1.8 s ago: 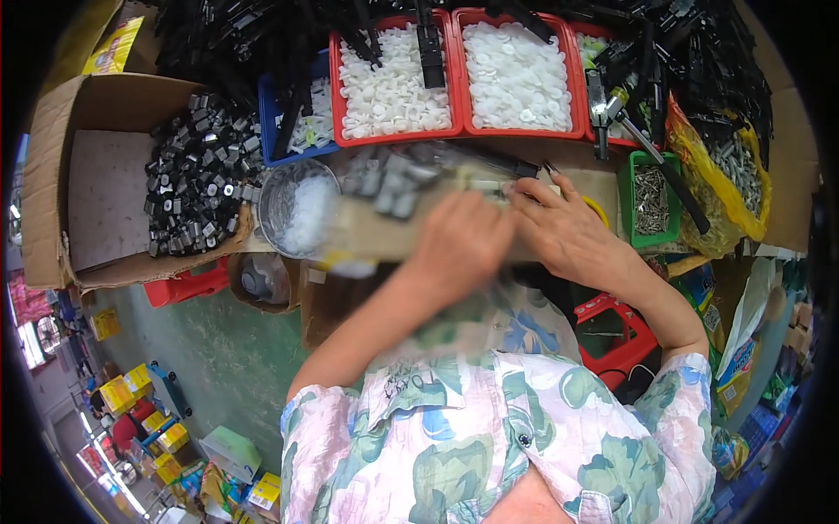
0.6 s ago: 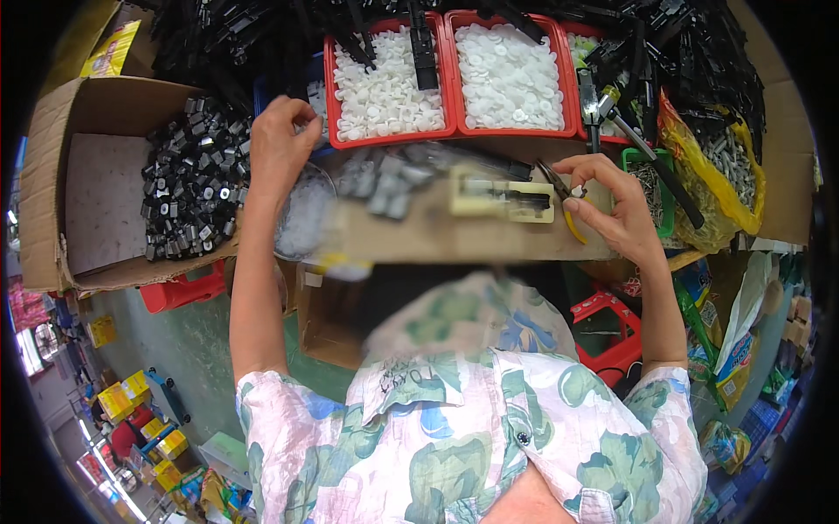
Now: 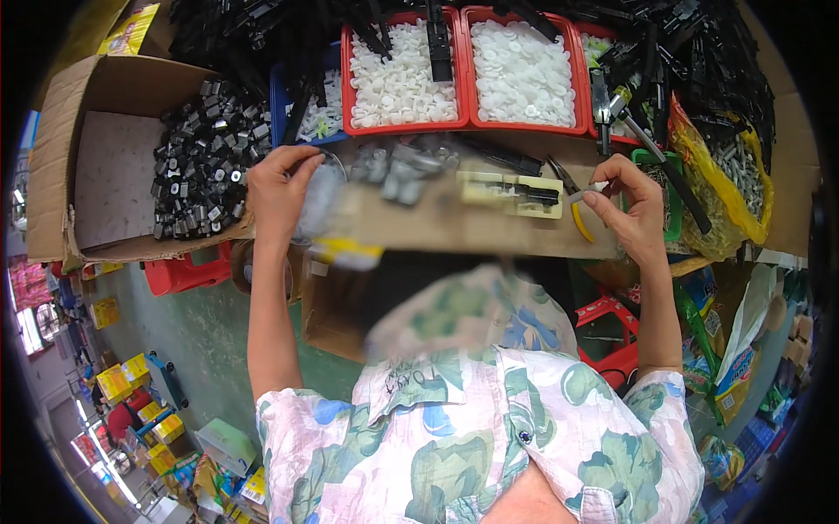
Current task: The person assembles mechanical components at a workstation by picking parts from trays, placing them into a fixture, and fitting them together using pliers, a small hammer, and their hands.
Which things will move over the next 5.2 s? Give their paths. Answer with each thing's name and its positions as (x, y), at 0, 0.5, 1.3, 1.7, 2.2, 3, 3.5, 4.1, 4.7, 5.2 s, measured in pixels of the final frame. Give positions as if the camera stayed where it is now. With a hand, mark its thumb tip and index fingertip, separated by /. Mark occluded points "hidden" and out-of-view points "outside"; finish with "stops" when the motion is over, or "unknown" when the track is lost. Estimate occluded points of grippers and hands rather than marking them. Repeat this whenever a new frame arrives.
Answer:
black plastic housing cover: (600, 113) (600, 113) (600, 113) (600, 113) (600, 113) (600, 113) (610, 107) (527, 167) (495, 180) (513, 179)
small white gear on a pin: (595, 187) (543, 183) (528, 186) (541, 185) (545, 183) hidden hidden hidden hidden hidden
small white plastic piece: (321, 157) (360, 162) (483, 180) (505, 184) hidden hidden hidden hidden hidden hidden
left hand: (316, 158)/(313, 151) (348, 164)/(347, 150) (466, 183)/(464, 172) (488, 203)/(488, 182) (496, 203)/(497, 177) (506, 197)/(512, 185) (508, 187)/(513, 169) (473, 162)/(466, 164) (436, 185)/(425, 170) (483, 209)/(476, 178)
right hand: (584, 196)/(597, 185) (549, 192)/(549, 181) (526, 201)/(528, 193) (545, 195)/(542, 191) (549, 189)/(548, 190) (544, 197)/(558, 191) (603, 148)/(619, 145) (556, 204)/(560, 176) (522, 206)/(525, 183) (532, 203)/(536, 179)

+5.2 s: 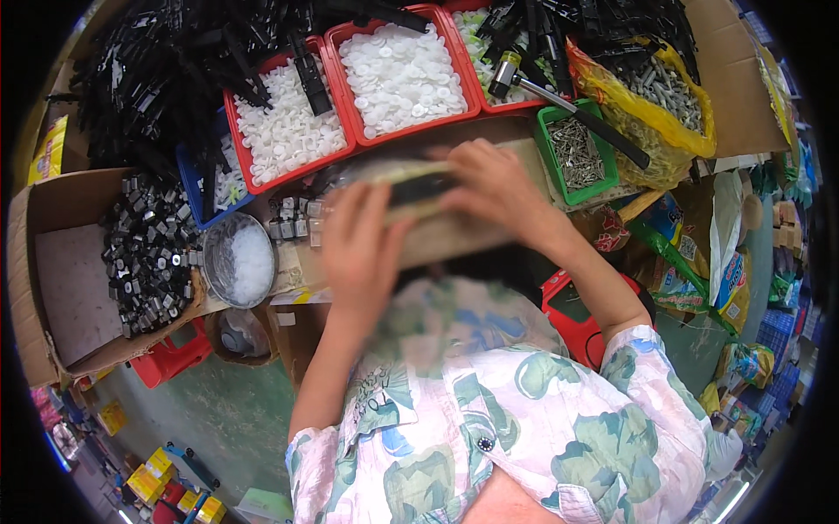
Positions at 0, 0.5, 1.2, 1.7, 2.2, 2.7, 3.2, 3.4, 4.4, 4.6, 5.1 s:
small hammer with yellow tip and black grip: (573, 109) (573, 106) (551, 184) (534, 202) (530, 200) (486, 178) (470, 189) (498, 189) (570, 113) stops
black plastic gearbox housing: (414, 191) (414, 191) (414, 191) (414, 191) (414, 191) (414, 191) (414, 191) (414, 191) (386, 170) (368, 194) (368, 207)
black plastic housing cover: (414, 186) (438, 183) (438, 183) (438, 183) (438, 183) (438, 183) (438, 183) (438, 183) (387, 171) (369, 195) (368, 208)
left hand: (400, 223)/(383, 196) (448, 244)/(412, 179) (451, 239)/(415, 175) (449, 239)/(413, 176) (449, 237)/(416, 176) (460, 253)/(439, 204) (457, 258)/(438, 213) (448, 254)/(431, 213) (394, 201)/(384, 164) (384, 211)/(365, 185) (388, 225)/(374, 205)
right hand: (447, 201)/(443, 176) (551, 101)/(563, 92) (538, 186)/(548, 173) (525, 213)/(537, 199) (519, 215)/(533, 205) (482, 204)/(495, 191) (469, 208)/(484, 194) (484, 203)/(501, 192) (538, 125)/(554, 106) (504, 194)/(513, 172) (528, 197)/(519, 194)

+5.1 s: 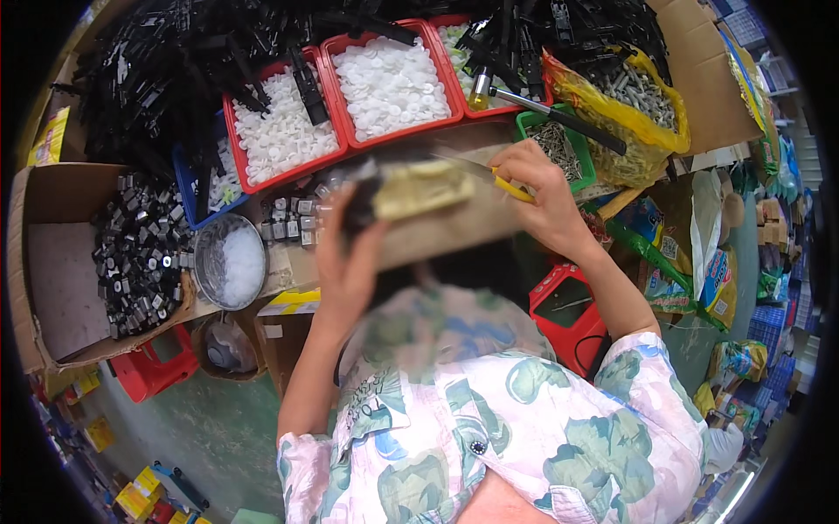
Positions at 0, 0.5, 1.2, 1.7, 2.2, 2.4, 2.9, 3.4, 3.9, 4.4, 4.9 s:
yellow-handled pliers: (498, 179) (485, 201) (449, 271) (478, 176) stops
black plastic gearbox housing: (359, 206) (402, 228) (382, 312) (296, 360) hidden hidden hidden hidden hidden hidden hidden
black plastic housing cover: (359, 206) (402, 228) (381, 312) (296, 360) hidden hidden hidden hidden hidden hidden hidden
black plastic gearbox housing: hidden hidden hidden hidden hidden hidden (449, 201) (393, 190) (383, 192) (385, 194) (390, 194)
small metal motor: hidden hidden hidden hidden hidden (311, 228) (317, 226) (320, 224) (343, 222) (363, 198) (370, 197)
left hand: (378, 225)/(364, 204) (415, 234)/(405, 209) (374, 294)/(398, 321) (300, 358)/(294, 361) (321, 260)/(310, 253) (331, 245)/(310, 231) (327, 245)/(312, 238) (324, 243)/(321, 234) (337, 235)/(341, 226) (349, 213)/(349, 205) (360, 205)/(358, 203)
right hand: (511, 195)/(502, 192) (488, 219)/(479, 209) (465, 274)/(456, 265) (493, 199)/(492, 185) (416, 165)/(423, 158) (404, 161)/(407, 156) (452, 199)/(447, 191) (420, 211)/(417, 203) (409, 217)/(393, 196) (387, 219)/(384, 199) (406, 215)/(402, 190)

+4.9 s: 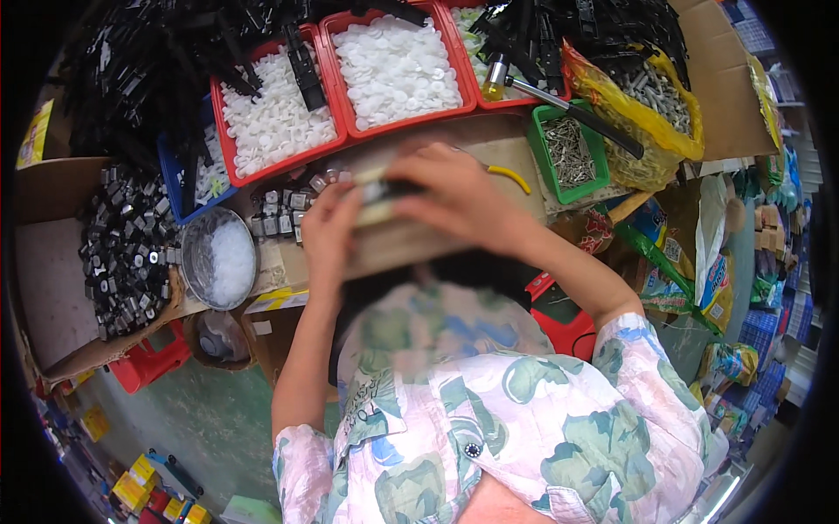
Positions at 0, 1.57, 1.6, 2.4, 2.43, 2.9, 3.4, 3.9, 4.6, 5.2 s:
white plastic crown gear: hidden hidden hidden (342, 156) (350, 156) (399, 188) (404, 196) (409, 204) (397, 189) (385, 188)
left hand: (360, 198)/(357, 195) (330, 138)/(316, 137) (330, 138)/(316, 135) (341, 151)/(337, 145) (348, 150)/(344, 148) (378, 180)/(386, 181) (383, 189)/(383, 181) (406, 215)/(400, 194) (395, 226)/(392, 202) (397, 223)/(394, 201)
right hand: (410, 213)/(407, 186) (564, 165)/(572, 164) (563, 165)/(572, 165) (525, 152)/(533, 151) (514, 155)/(522, 153) (416, 190)/(427, 180) (406, 198)/(419, 185) (426, 213)/(428, 201) (410, 197)/(411, 188) (435, 186)/(441, 177)

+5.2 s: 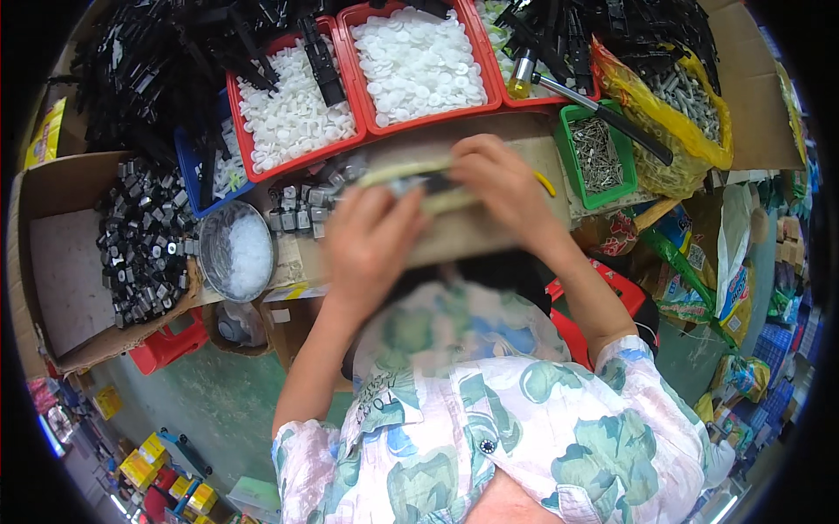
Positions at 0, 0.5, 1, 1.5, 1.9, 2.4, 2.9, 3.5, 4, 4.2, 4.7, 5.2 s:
flat white plastic gear: hidden hidden hidden (444, 126) (442, 143) (464, 159) (443, 164) hidden hidden hidden hidden hidden
left hand: (415, 223)/(413, 201) (402, 106)/(410, 91) (418, 103)/(414, 88) (427, 127)/(429, 123) (425, 154)/(424, 146) (442, 175)/(444, 164) (428, 181)/(427, 171) (422, 225)/(419, 211) (417, 222)/(422, 206) (421, 225)/(423, 208) (451, 163)/(449, 144) (469, 15)/(468, 13)
right hand: (455, 187)/(462, 178) (589, 168)/(591, 158) (584, 168)/(588, 164) (510, 169)/(513, 163) (457, 177)/(462, 178) (473, 176)/(476, 180) (454, 188)/(463, 177) (435, 196)/(439, 186) (438, 197)/(436, 189) (438, 198)/(438, 191) (592, 166)/(596, 159) (588, 162)/(593, 159)

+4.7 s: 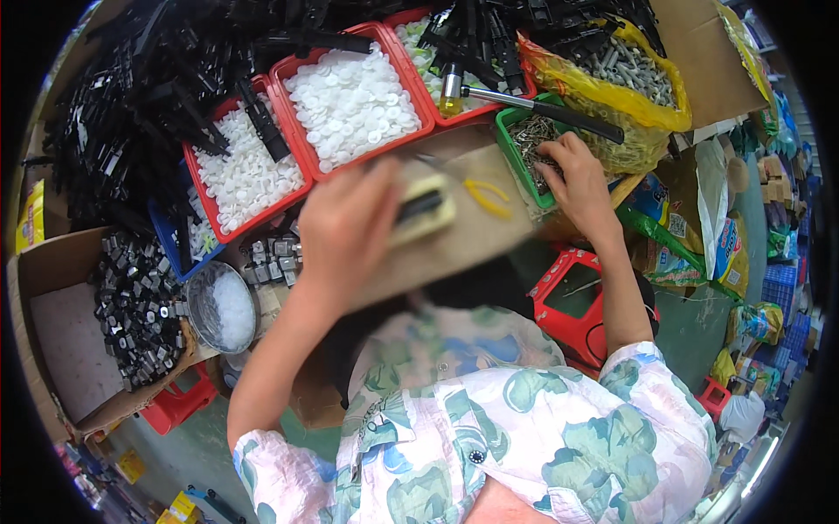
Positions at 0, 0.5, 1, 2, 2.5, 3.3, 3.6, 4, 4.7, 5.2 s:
small white plastic gear: hidden hidden hidden (422, 163) (410, 178) (391, 207) (371, 222) hidden hidden hidden
left hand: (398, 195)/(392, 178) (396, 43)/(395, 41) (396, 36)/(397, 34) (407, 169)/(404, 170) (390, 192)/(393, 194) (378, 238)/(371, 234) (389, 258)/(384, 246) (391, 255)/(388, 235) (390, 255)/(385, 235) (361, 253)/(352, 229)
right hand: (544, 164)/(547, 155) (539, 161)/(544, 156) (533, 159)/(537, 154) (444, 180)/(450, 175) (430, 188)/(431, 179) (409, 223)/(412, 213) (396, 227)/(398, 218) (394, 224)/(395, 218) (596, 76)/(595, 70) (609, 60)/(608, 55)

